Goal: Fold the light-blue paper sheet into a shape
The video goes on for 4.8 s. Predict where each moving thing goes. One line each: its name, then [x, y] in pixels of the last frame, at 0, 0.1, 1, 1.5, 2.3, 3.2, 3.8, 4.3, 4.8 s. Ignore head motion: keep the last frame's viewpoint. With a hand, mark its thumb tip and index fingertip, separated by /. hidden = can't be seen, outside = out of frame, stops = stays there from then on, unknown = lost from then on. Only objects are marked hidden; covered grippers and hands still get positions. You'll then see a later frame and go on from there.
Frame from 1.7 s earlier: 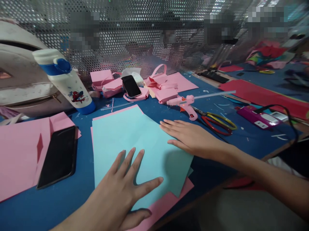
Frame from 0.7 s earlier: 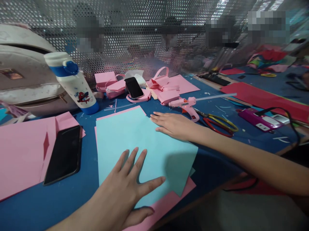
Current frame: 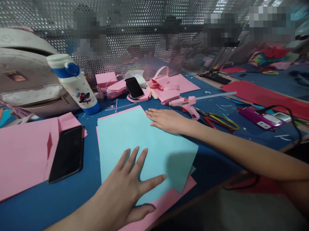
light-blue paper sheet with folds: [160, 151] [159, 151] [162, 148] [146, 175] [130, 145] [134, 143] [134, 141] [132, 139] [132, 138]
left hand: [150, 206]/[168, 176] [150, 205]/[168, 177] [143, 178]/[154, 156] [146, 112]/[139, 119] [127, 94]/[122, 102] [131, 161]/[132, 161] [121, 162]/[125, 159] [121, 155]/[119, 164] [120, 149]/[112, 161]
right hand: [151, 124]/[145, 115] [152, 120]/[144, 112] [154, 119]/[157, 118] [145, 131]/[147, 130] [187, 139]/[173, 142] [148, 151]/[149, 151] [153, 155]/[154, 150] [147, 149]/[151, 149] [148, 145]/[156, 146]

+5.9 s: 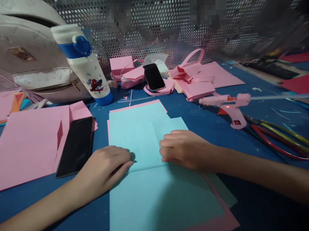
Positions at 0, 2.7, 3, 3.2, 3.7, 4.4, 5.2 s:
light-blue paper sheet with folds: [150, 145] [153, 145] [155, 144] [154, 144] [148, 139] [147, 139] [148, 136]
right hand: [161, 159]/[169, 158] [216, 178]/[190, 158] [215, 164]/[199, 160] [193, 158]/[191, 157] [172, 147]/[181, 153] [172, 149]/[178, 153] [179, 148]/[179, 151]

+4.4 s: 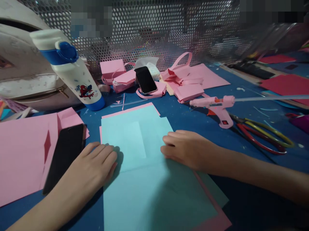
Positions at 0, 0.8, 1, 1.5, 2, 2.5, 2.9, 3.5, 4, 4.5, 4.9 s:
light-blue paper sheet with folds: [140, 144] [141, 141] [142, 139] [144, 138] [144, 147] [143, 150] [146, 151] [150, 146] [155, 152] [158, 155] [152, 154]
left hand: [114, 159]/[112, 165] [148, 173]/[166, 161] [157, 169]/[176, 159] [172, 167]/[184, 156] [121, 177]/[148, 168] [78, 201]/[111, 176] [76, 205]/[107, 179] [150, 171]/[154, 162] [152, 178]/[159, 172] [151, 190]/[160, 178] [142, 197]/[161, 186]
right hand: [165, 153]/[172, 155] [172, 152]/[172, 154] [171, 145]/[171, 145] [170, 145]/[169, 146] [171, 153]/[170, 154] [172, 153]/[170, 154] [172, 153]/[173, 155] [173, 165]/[170, 159] [182, 172]/[173, 173] [169, 186]/[168, 183] [161, 180]/[150, 167]

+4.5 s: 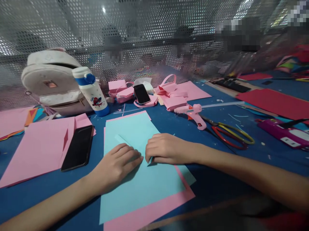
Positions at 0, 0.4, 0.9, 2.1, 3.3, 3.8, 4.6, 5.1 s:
left hand: [136, 164]/[144, 159] [130, 171]/[144, 164] [124, 174]/[144, 164] [136, 181]/[147, 163] [126, 158]/[134, 156] [130, 162]/[139, 153] [113, 140]/[120, 136] [109, 142]/[115, 136]
right hand: [149, 162]/[150, 163] [145, 162]/[139, 154] [140, 155]/[139, 145] [167, 149]/[157, 144] [143, 152]/[135, 142] [163, 161]/[154, 159] unknown

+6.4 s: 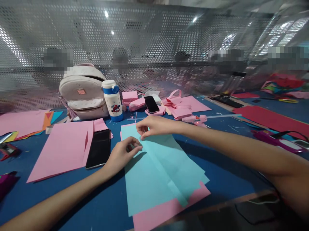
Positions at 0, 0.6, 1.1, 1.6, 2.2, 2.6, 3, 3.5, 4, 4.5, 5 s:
light-blue paper sheet with folds: [170, 163] [163, 165] [159, 168] [158, 162] [158, 158] [158, 157] [158, 156] [153, 154] [154, 155] [157, 156] [137, 172]
left hand: [142, 147]/[141, 146] [141, 146]/[138, 146] [139, 144]/[136, 143] [139, 139]/[138, 145] [141, 141]/[137, 146] [143, 143]/[137, 153] [143, 143]/[138, 155] [139, 141]/[131, 154] [140, 141]/[128, 152] [143, 142]/[133, 154] [142, 142]/[147, 130]
right hand: [143, 138]/[143, 136] [138, 139]/[134, 132] [140, 136]/[137, 136] [141, 142]/[137, 146] [142, 142]/[139, 144] [140, 139]/[141, 139] [137, 140]/[138, 141] [143, 135]/[143, 136] [162, 132]/[161, 134] [175, 129]/[174, 130] [163, 141]/[159, 141]

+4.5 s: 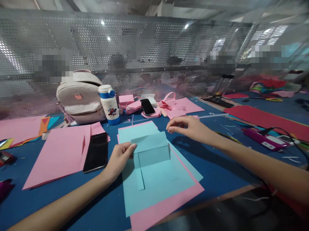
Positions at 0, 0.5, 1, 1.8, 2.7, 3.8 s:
light-blue paper sheet with folds: [152, 156] [133, 173] [141, 166] [144, 160] stops
left hand: [138, 143]/[129, 155] [138, 143]/[143, 132] [147, 147]/[154, 126] [138, 164]/[150, 157] [142, 170]/[152, 166] [151, 167]/[160, 163]
right hand: [168, 129]/[168, 130] [157, 141]/[153, 141] [157, 160]/[149, 148] [151, 151]/[151, 149] [149, 145]/[154, 149] [148, 147]/[151, 148]

